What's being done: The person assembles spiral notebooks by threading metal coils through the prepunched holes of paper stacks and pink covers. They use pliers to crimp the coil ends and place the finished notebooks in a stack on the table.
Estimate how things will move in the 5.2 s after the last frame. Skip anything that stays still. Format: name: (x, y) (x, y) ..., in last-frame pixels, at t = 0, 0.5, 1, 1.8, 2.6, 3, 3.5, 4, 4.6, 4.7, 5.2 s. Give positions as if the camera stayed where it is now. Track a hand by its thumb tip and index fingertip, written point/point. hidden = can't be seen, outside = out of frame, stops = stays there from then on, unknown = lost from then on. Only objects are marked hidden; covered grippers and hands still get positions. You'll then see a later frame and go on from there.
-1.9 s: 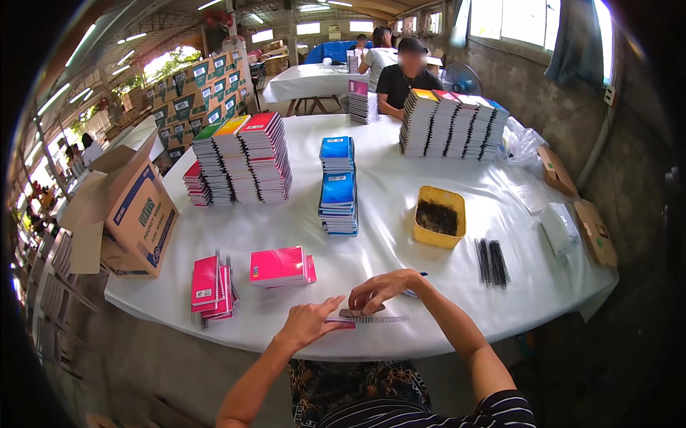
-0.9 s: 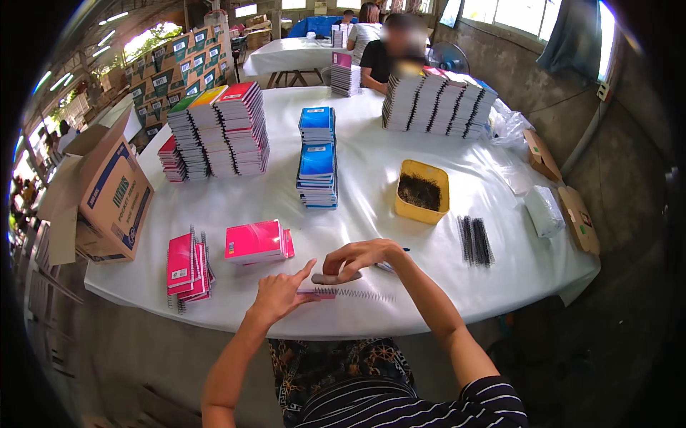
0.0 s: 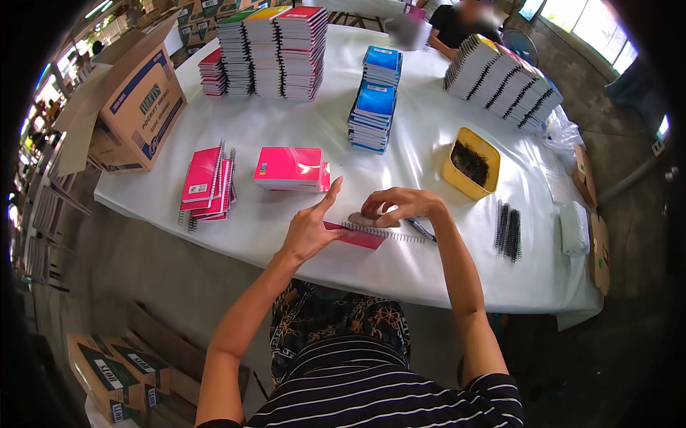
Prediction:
brown rubber pad: (372, 220) (373, 216) (362, 201) stops
blue-handled pliers: (421, 228) (421, 228) (421, 228) (412, 213) (379, 247) (409, 224) (434, 222) stops
pink notebook: (355, 235) (355, 235) (358, 235) (343, 225) (361, 206) (332, 192) (212, 133) (193, 140) (208, 165) stops
pink notebook: (288, 164) (288, 164) (288, 164) (288, 164) (288, 164) (288, 164) (288, 164) (288, 164) (311, 159) (307, 159) (306, 154)
black metal spiral coil: (384, 233) (376, 233) (371, 231) (350, 220) (375, 208) (343, 196) (190, 131) hidden hidden hidden hidden
left hand: (354, 235)/(338, 176) (350, 234)/(322, 180) (347, 237)/(337, 194) (336, 231)/(340, 203) (367, 231)/(368, 200) (334, 212)/(333, 178) (170, 159)/(188, 117) (176, 146)/(176, 128) (244, 164)/(244, 134) (256, 169)/(254, 137) (269, 174)/(240, 139)
right hand: (385, 224)/(365, 214) (387, 223)/(362, 212) (369, 219)/(368, 193) (410, 214)/(410, 201) (378, 256)/(382, 236) (408, 231)/(406, 222) (252, 144)/(251, 119) (208, 156)/(198, 144) (323, 152)/(342, 158) (322, 155)/(339, 159) (328, 154)/(342, 154)

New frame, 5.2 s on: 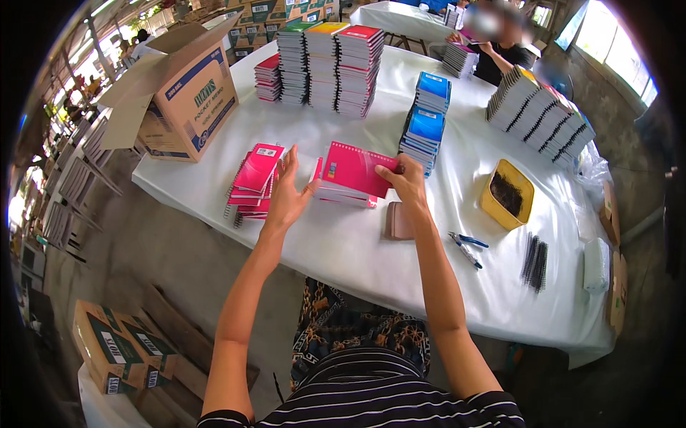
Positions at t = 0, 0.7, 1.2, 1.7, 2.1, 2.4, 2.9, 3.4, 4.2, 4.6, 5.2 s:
brown rubber pad: (401, 220) (401, 220) (401, 220) (401, 220) (401, 220) (401, 220) (403, 220) (429, 252) (425, 238) (408, 236) (401, 226)
pink notebook: (359, 169) (403, 251) (396, 254) (395, 253) (392, 250) (391, 251) (380, 252) (382, 254) (386, 250) (382, 249) (384, 242)
black metal spiral coil: hidden hidden (532, 252) (511, 247) (431, 252) (429, 254) (431, 268) (427, 263) (422, 260) (407, 258) (394, 241)
left hand: (319, 183)/(294, 146) (399, 256)/(410, 222) (395, 258)/(406, 235) (396, 257)/(406, 232) (397, 254)/(407, 231) (397, 255)/(407, 229) (398, 271)/(417, 240) (390, 259)/(403, 216) (395, 256)/(407, 210) (381, 252)/(396, 206) (379, 239)/(369, 182)
right hand: (378, 171)/(390, 174) (407, 257)/(414, 243) (527, 239)/(533, 242) (493, 238)/(491, 228) (420, 256)/(417, 247) (424, 254)/(420, 247) (414, 237)/(406, 220) (434, 252)/(415, 239) (438, 241)/(413, 231) (419, 235)/(400, 227) (407, 224)/(392, 218)

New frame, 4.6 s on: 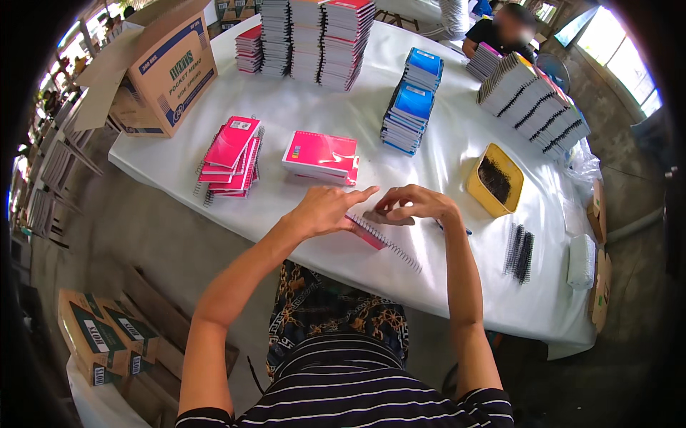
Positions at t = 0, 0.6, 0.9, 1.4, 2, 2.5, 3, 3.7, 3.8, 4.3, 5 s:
brown rubber pad: (388, 217) (380, 207) (383, 201) (384, 195) stops
blue-handled pliers: (443, 226) (443, 226) (443, 226) (443, 226) (390, 241) (384, 238) (424, 212) (445, 231) stops
pink notebook: (359, 231) (362, 223) (362, 224) (358, 226) (371, 197) (371, 196) (308, 126) (232, 138) stops
pink notebook: (322, 151) (322, 151) (322, 151) (322, 151) (322, 151) (322, 151) (322, 151) (327, 151) (318, 151) (337, 142) (370, 228)
black metal spiral coil: (386, 241) (372, 223) (368, 220) (363, 216) (381, 196) (381, 195) (321, 130) (248, 138) (248, 138) (248, 138) hidden
left hand: (358, 233)/(376, 185) (357, 219)/(348, 158) (356, 217)/(350, 169) (352, 222)/(361, 203) (376, 213)/(375, 184) (375, 213)/(376, 184) (307, 155)/(311, 120) (276, 167)/(273, 130) (281, 163)/(280, 129) (286, 156)/(276, 121) (375, 227)/(377, 179)
right hand: (399, 217)/(380, 207) (386, 205)/(371, 197) (384, 203)/(375, 189) (382, 225)/(386, 203) (388, 254)/(398, 225) (383, 248)/(390, 223) (426, 222)/(424, 214) (348, 150)/(354, 156) (344, 152)/(352, 158) (358, 147)/(363, 148) (369, 233)/(372, 223)

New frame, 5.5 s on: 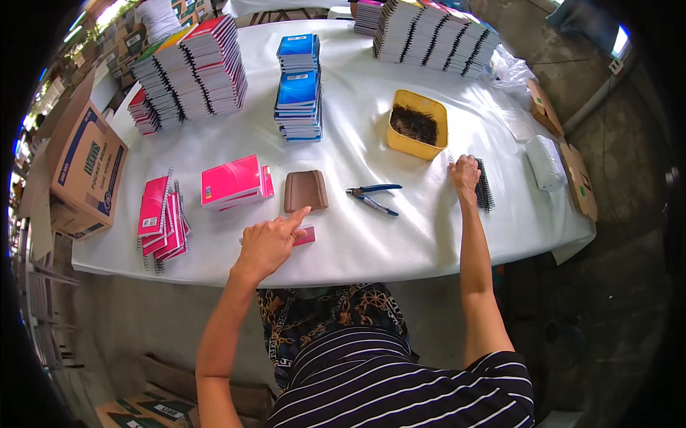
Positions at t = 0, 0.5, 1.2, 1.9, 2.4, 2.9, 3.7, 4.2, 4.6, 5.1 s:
brown rubber pad: (305, 190) (305, 190) (305, 190) (300, 192) (324, 212) (317, 214) (314, 208) (307, 215) (298, 209) (288, 217)
pink notebook: (292, 236) (284, 238) (278, 239) (272, 243) (283, 240) (283, 240) (288, 242) (284, 239) (291, 234) (295, 232)
black metal spiral coil: (457, 173) (332, 214) (325, 216) (342, 226) (330, 225) (329, 227) (320, 229) (321, 229) (314, 223) (305, 226)
left hand: (301, 236)/(303, 210) (299, 231)/(301, 204) (297, 230)/(297, 202) (310, 245)/(305, 205) (298, 237)/(294, 191) (303, 237)/(292, 186) (291, 239)/(287, 188) (290, 238)/(259, 183) (289, 232)/(251, 184) (287, 229)/(251, 185)
right hand: (452, 160)/(460, 159) (333, 222)/(324, 210) (325, 225)/(316, 217) (317, 209)/(308, 187) (342, 210)/(319, 204) (333, 216)/(315, 207) (331, 211)/(311, 206) (316, 213)/(306, 209) (311, 211)/(298, 208) (305, 211)/(295, 206)

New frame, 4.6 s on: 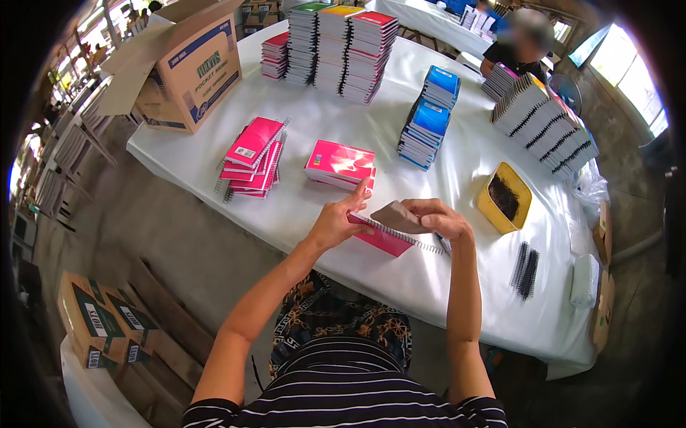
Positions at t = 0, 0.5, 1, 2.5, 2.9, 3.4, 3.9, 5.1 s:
blue-handled pliers: (444, 242) (444, 242) (444, 242) (454, 231) (463, 242) stops
pink notebook: (381, 235) (384, 235) (374, 237) (289, 109) (273, 98) (261, 143) (252, 157) (254, 161)
black metal spiral coil: (403, 236) (393, 235) (379, 225) (298, 103) (247, 90) hidden hidden hidden
left hand: (374, 232)/(365, 174) (373, 230)/(364, 176) (371, 230)/(378, 217) (283, 129)/(287, 97) (234, 105)/(245, 78) (226, 127)/(235, 144) (236, 212)/(244, 214) (232, 143)/(243, 158)
right hand: (409, 226)/(394, 217) (404, 224)/(391, 214) (393, 233)/(394, 222) (447, 230)/(455, 217) (278, 113)/(282, 89) (276, 126)/(293, 124) (240, 116)/(260, 121) (269, 158)/(271, 169)

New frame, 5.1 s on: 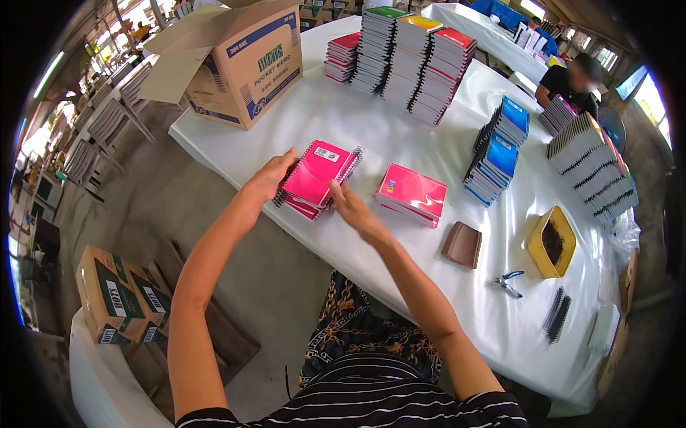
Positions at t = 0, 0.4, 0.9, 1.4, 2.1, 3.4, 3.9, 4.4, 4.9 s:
pink notebook: (315, 172) (319, 172) (320, 183) (328, 180) (321, 194) (317, 185) stops
pink notebook: (413, 190) (413, 190) (413, 190) (413, 190) (413, 190) (413, 190) (417, 188) (432, 183) (447, 272)
stack of pink spiral notebooks: (316, 182) (318, 179) (324, 190) (330, 187) (325, 199) (321, 193) stops
left hand: (294, 150)/(303, 166) (283, 217)/(293, 218) (290, 202)/(302, 195) (295, 137)/(289, 154) (309, 158)/(303, 184) (274, 207)/(295, 219) (283, 193)/(299, 197) (355, 231)/(363, 197) (417, 269)/(421, 224)
right hand: (337, 176)/(333, 184) (321, 124)/(340, 141) (319, 147)/(342, 165) (353, 225)/(349, 222) (339, 235)/(337, 236) (338, 147)/(356, 173) (427, 181)/(446, 182) (445, 178)/(455, 181) (453, 271)/(464, 266)

